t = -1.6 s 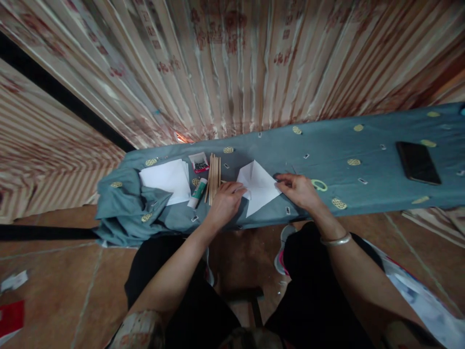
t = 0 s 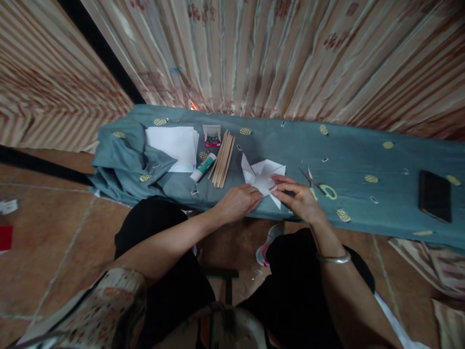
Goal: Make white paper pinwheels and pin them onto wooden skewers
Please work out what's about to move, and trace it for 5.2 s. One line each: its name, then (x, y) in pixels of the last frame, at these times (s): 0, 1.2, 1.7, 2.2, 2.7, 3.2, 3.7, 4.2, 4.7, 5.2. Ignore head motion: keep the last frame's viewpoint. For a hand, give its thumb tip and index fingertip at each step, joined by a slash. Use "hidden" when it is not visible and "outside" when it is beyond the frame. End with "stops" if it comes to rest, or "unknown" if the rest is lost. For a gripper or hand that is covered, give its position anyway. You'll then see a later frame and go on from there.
right hand: (272, 193)/(270, 192) (264, 186)/(263, 186) (263, 186)/(263, 186) (264, 185)/(263, 186) (263, 186)/(258, 183) (263, 186)/(256, 181) (264, 196)/(255, 181) (264, 191)/(255, 182) (261, 195)/(253, 182) (276, 190)/(267, 173)

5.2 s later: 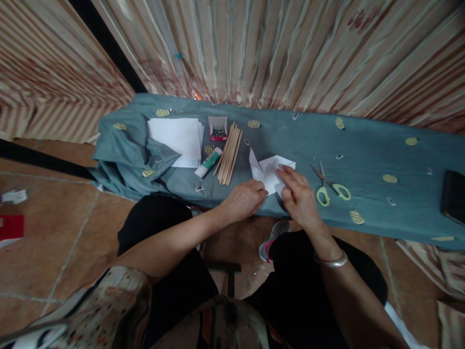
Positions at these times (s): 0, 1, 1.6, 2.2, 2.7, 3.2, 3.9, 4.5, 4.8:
left hand: (264, 198)/(264, 198) (262, 194)/(262, 194) (255, 177)/(257, 179) (267, 199)/(264, 193) (266, 194)/(261, 195) (265, 198)/(262, 198) stops

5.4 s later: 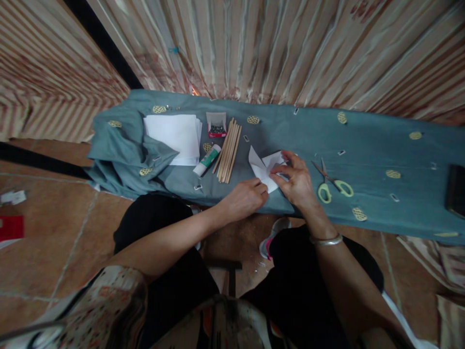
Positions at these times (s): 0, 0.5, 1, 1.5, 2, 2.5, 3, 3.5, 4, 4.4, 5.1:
left hand: (263, 198)/(260, 198) (263, 198)/(260, 199) (264, 197)/(261, 197) (268, 195)/(268, 186) stops
right hand: (271, 173)/(270, 175) (275, 177)/(268, 175) (275, 188)/(266, 175) (277, 177)/(265, 175) (277, 186)/(265, 170) (279, 190)/(266, 170) (283, 185)/(270, 172) (275, 187)/(264, 169) stops

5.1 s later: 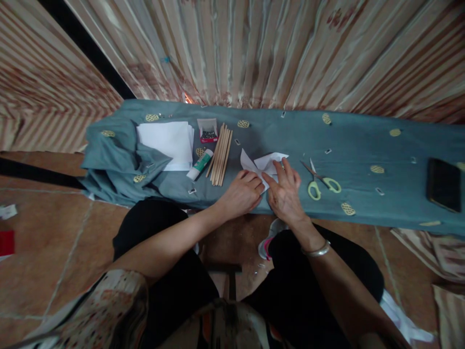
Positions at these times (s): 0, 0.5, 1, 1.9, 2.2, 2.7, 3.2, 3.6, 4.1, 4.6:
white paper pinwheel: (262, 172) (262, 172) (263, 173) (261, 174) (261, 174) (261, 174) (262, 174) (265, 172) (267, 181) (270, 175)
left hand: (262, 196)/(262, 189) (262, 196)/(261, 190) (262, 196)/(261, 190) (257, 190)/(260, 171) (264, 201)/(264, 188) (266, 194)/(263, 193) (267, 191)/(264, 192) (245, 171)/(241, 183) (251, 164)/(264, 173) (272, 179)/(269, 177)
right hand: (270, 187)/(259, 169) (277, 177)/(279, 160) (272, 172)/(281, 159) (272, 171)/(277, 161) (275, 170)/(277, 161) (281, 172)/(277, 164) (275, 182)/(275, 180) (286, 173)/(290, 174) (288, 183)/(288, 182) (282, 183)/(283, 183)

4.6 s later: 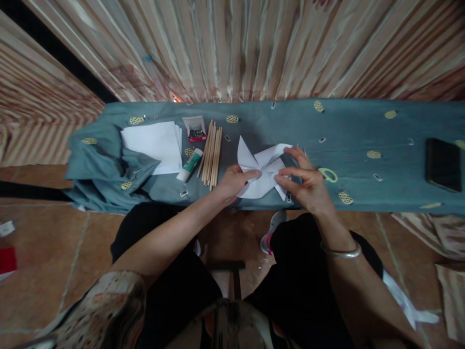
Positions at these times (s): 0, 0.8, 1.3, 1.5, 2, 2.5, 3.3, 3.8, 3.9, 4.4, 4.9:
white paper pinwheel: (262, 171) (266, 171) (265, 171) (265, 170) (262, 163) (255, 152) (246, 149) (246, 148) (240, 144) (143, 102) (122, 108)
left hand: (264, 175)/(262, 173) (267, 173)/(264, 171) (267, 173)/(264, 170) (267, 173)/(263, 170) (263, 166)/(259, 161) (257, 155)/(250, 153) (248, 151)/(239, 145) (246, 149)/(237, 142) (239, 145)/(231, 142) (145, 103)/(141, 99) (123, 111)/(122, 107)
right hand: (275, 178)/(276, 178) (270, 176)/(272, 181) (268, 175)/(270, 181) (267, 175)/(270, 181) (282, 168)/(282, 173) (287, 156)/(287, 152) (258, 157)/(262, 151) (273, 151)/(271, 151) (273, 150)/(271, 150) (221, 146)/(218, 146) (196, 131)/(191, 129)

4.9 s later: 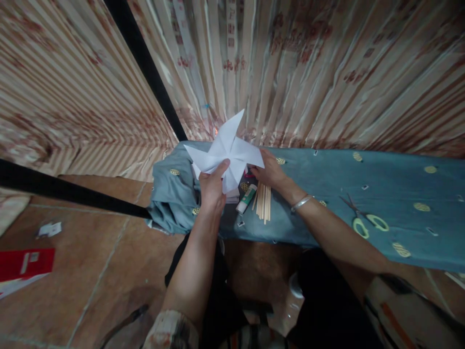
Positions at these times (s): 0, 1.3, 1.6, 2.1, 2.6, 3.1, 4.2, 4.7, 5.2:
white paper pinwheel: (228, 156) (237, 164) (260, 172) (296, 187) (302, 190) (304, 189) (306, 193) stops
small metal thumbtack: hidden hidden (293, 194) (339, 201) (314, 201) (315, 194) (308, 196) stops
left hand: (232, 160)/(225, 154) (239, 166)/(232, 160) (266, 172)/(257, 168) (298, 189)/(289, 184) (304, 190)/(299, 186) (306, 191)/(301, 185) (312, 195)/(302, 191) (312, 195)/(300, 187) (312, 196)/(303, 191)

